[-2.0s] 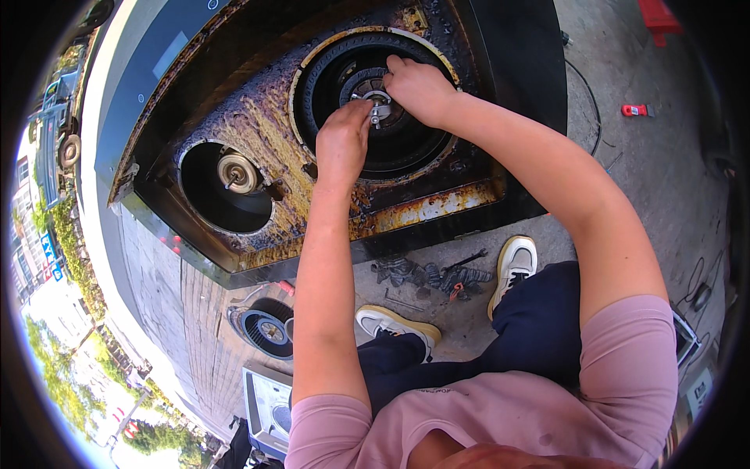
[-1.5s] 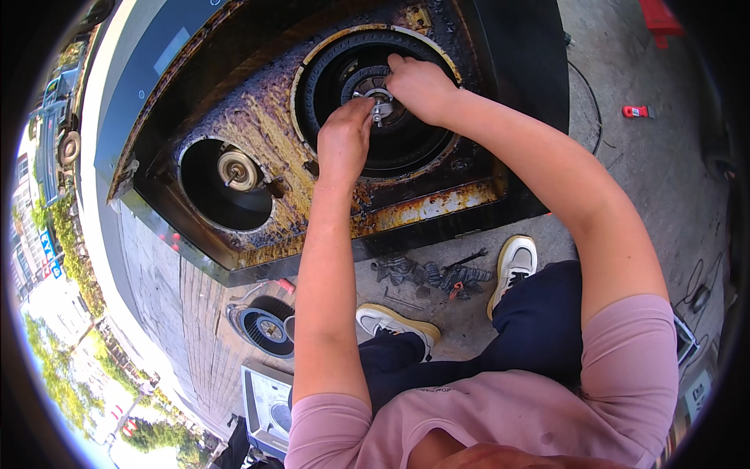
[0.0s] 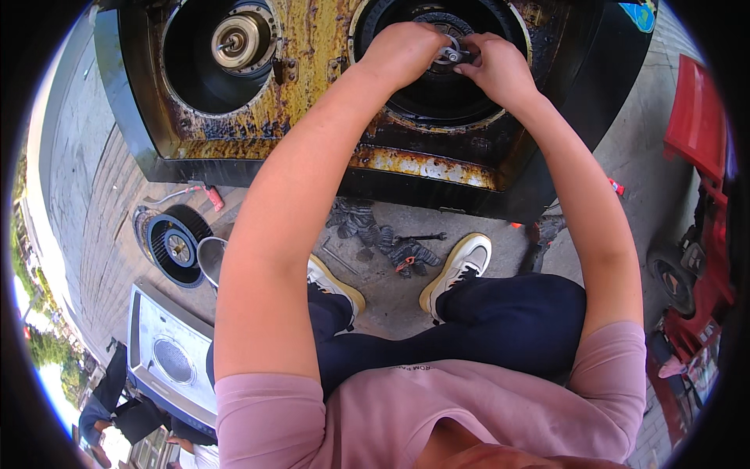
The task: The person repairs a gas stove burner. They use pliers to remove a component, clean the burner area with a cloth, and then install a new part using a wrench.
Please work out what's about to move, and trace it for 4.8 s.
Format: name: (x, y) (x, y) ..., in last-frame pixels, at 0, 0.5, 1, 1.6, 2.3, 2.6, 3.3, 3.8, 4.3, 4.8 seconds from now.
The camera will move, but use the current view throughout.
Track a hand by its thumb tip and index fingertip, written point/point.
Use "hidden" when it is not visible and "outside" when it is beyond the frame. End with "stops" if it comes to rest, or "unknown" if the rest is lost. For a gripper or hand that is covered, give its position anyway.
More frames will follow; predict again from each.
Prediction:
L-shaped hex key: (336, 256) (336, 256) (336, 256) (336, 256) (336, 256) (336, 256) (328, 241) (375, 114) (390, 75) (392, 41)
left hand: (433, 52)/(443, 42) (448, 31)/(446, 27) (450, 24)/(447, 23) (419, 53)/(416, 49) (401, 84)/(399, 77) (303, 244)/(316, 236) (305, 243)/(305, 238) (396, 162)/(395, 151) (376, 53)/(385, 59) (382, 27)/(376, 25)
right hand: (462, 63)/(463, 44) (464, 63)/(468, 50) (463, 61)/(468, 49) (449, 63)/(463, 48) (457, 57)/(464, 27) (476, 54)/(484, 22) (479, 93)/(483, 77) (403, 161)/(403, 165) (435, 101)/(445, 74) (448, 65)/(449, 33)

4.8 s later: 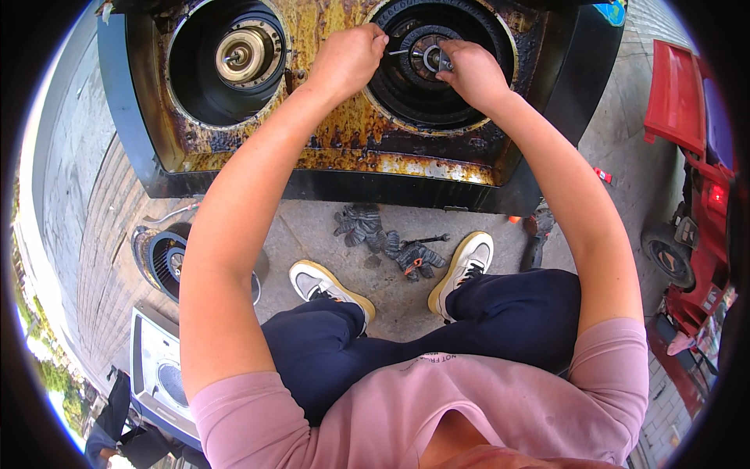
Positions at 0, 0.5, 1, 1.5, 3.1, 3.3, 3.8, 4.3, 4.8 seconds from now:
L-shaped hex key: (393, 52) (399, 51) (399, 49) (401, 52) (397, 48) (394, 49) (409, 55) (399, 70) (396, 69)
left hand: (385, 38)/(377, 37) (396, 29)/(388, 31) (400, 8)/(390, 26) (396, 44)/(392, 42) (390, 17)/(386, 20) (385, 17)/(386, 21) (398, 66)/(402, 56) (395, 111)/(405, 98) (396, 118)/(400, 103)

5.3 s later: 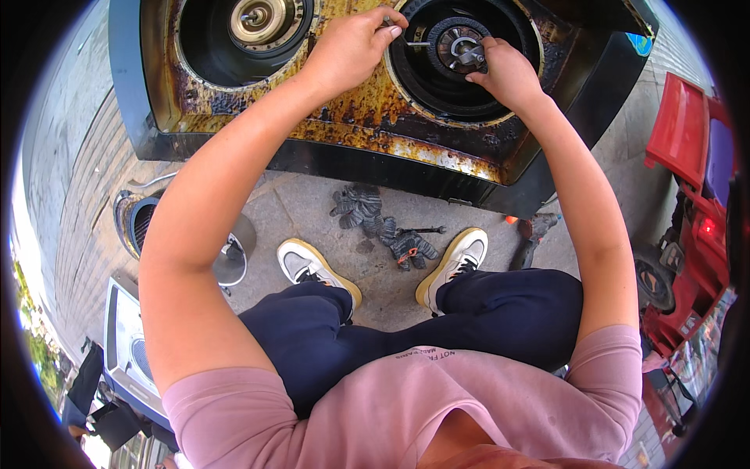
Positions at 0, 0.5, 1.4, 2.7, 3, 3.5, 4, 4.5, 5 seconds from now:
L-shaped hex key: (408, 42) (418, 42) (427, 38) (435, 48) (425, 44) (428, 57) (425, 34) (426, 44) (428, 43)
left hand: (396, 32)/(401, 24) (418, 27)/(416, 21) (432, 5)/(429, 6) (432, 101)/(433, 83) (414, 95)/(423, 78) (417, 58)/(425, 43) (423, 24)/(427, 16) (426, 29)/(425, 26) (433, 27)/(435, 21)
right hand: (477, 77)/(482, 43) (461, 55)/(454, 31) (457, 54)/(454, 31) (472, 53)/(481, 45) (460, 51)/(474, 49) (480, 71)/(485, 39) (470, 60)/(471, 50) (457, 65)/(471, 42) (454, 61)/(473, 41)

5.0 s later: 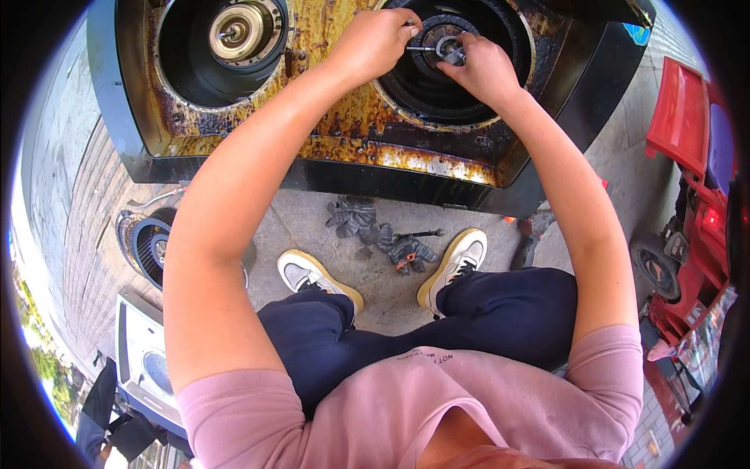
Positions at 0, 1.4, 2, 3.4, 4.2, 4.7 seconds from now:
L-shaped hex key: (412, 47) (461, 59) (504, 57) (492, 61) (484, 67) (483, 69)
gray work glove: (352, 217) (352, 217) (385, 251) (398, 73) (506, 148) (457, 130)
left hand: (416, 30)/(419, 23) (444, 65)/(454, 47) (370, 239)/(383, 237) (397, 84)/(393, 80) (480, 132)/(492, 125) (443, 126)/(451, 122)
right hand: (442, 62)/(461, 40) (485, 72)/(447, 71) (518, 77)/(513, 71) (510, 67)/(505, 55) (499, 79)/(495, 66) (498, 79)/(494, 67)

